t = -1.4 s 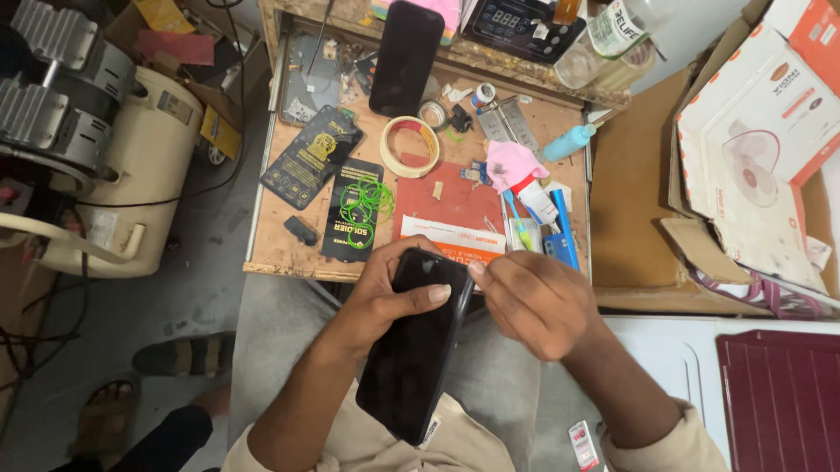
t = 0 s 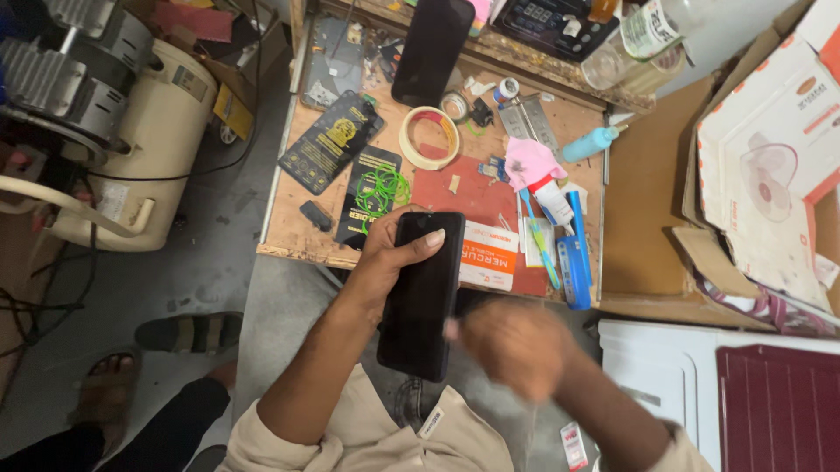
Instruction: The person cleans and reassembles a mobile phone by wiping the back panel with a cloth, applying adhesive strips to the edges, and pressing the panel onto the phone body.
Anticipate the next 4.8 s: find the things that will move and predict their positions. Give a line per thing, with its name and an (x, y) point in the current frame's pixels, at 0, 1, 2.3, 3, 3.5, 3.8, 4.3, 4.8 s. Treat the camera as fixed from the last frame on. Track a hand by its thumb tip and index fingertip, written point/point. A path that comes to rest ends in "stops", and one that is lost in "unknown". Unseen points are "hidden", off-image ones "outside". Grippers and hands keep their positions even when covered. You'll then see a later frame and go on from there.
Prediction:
black smartphone: (420, 296) (413, 278) (404, 277) (401, 277) (379, 268) (373, 266) (380, 272) (467, 301)
left hand: (441, 237)/(440, 229) (385, 223)/(382, 217) (394, 235)/(372, 222) (390, 228)/(370, 218) (364, 218)/(344, 204) (355, 214)/(334, 203) (339, 227)/(325, 222) (444, 328)/(456, 290)
right hand: (455, 342)/(460, 338) (551, 272)/(551, 269) (458, 349)/(460, 294) (444, 362)/(460, 299) (429, 363)/(446, 288) (431, 356)/(447, 290) (445, 343)/(487, 280) (521, 286)/(552, 253)

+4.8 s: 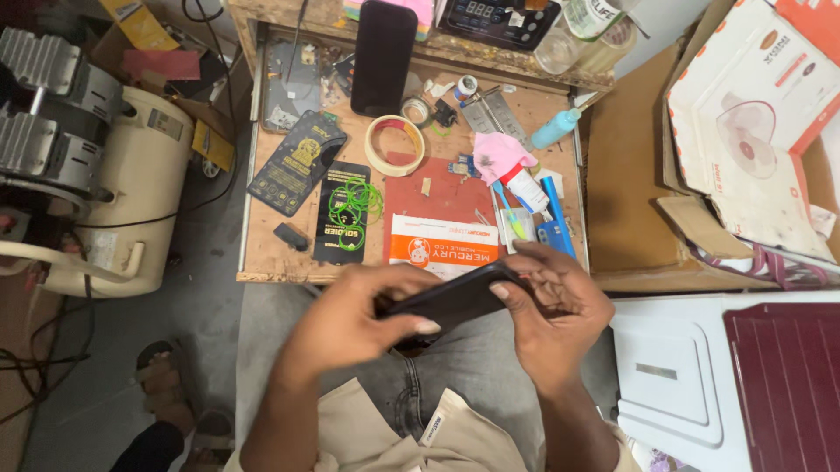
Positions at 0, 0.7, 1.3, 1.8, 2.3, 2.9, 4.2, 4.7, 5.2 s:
black smartphone: (449, 302) (469, 288) (474, 281) (477, 285) (466, 300) (478, 284) (451, 287) (482, 297) (461, 265)
left hand: (429, 331)/(437, 291) (465, 299)/(460, 281) (462, 295)/(457, 276) (463, 295)/(462, 275) (447, 301)/(455, 273) (461, 293)/(457, 277) (452, 292)/(444, 284) (476, 311)/(467, 285) (395, 242)/(380, 227)
right hand: (500, 279)/(526, 242) (471, 277)/(473, 264) (466, 282)/(477, 257) (502, 280)/(505, 238) (493, 270)/(494, 235) (571, 249)/(566, 248) (467, 285)/(458, 272) (496, 272)/(490, 261) (503, 256)/(500, 232)

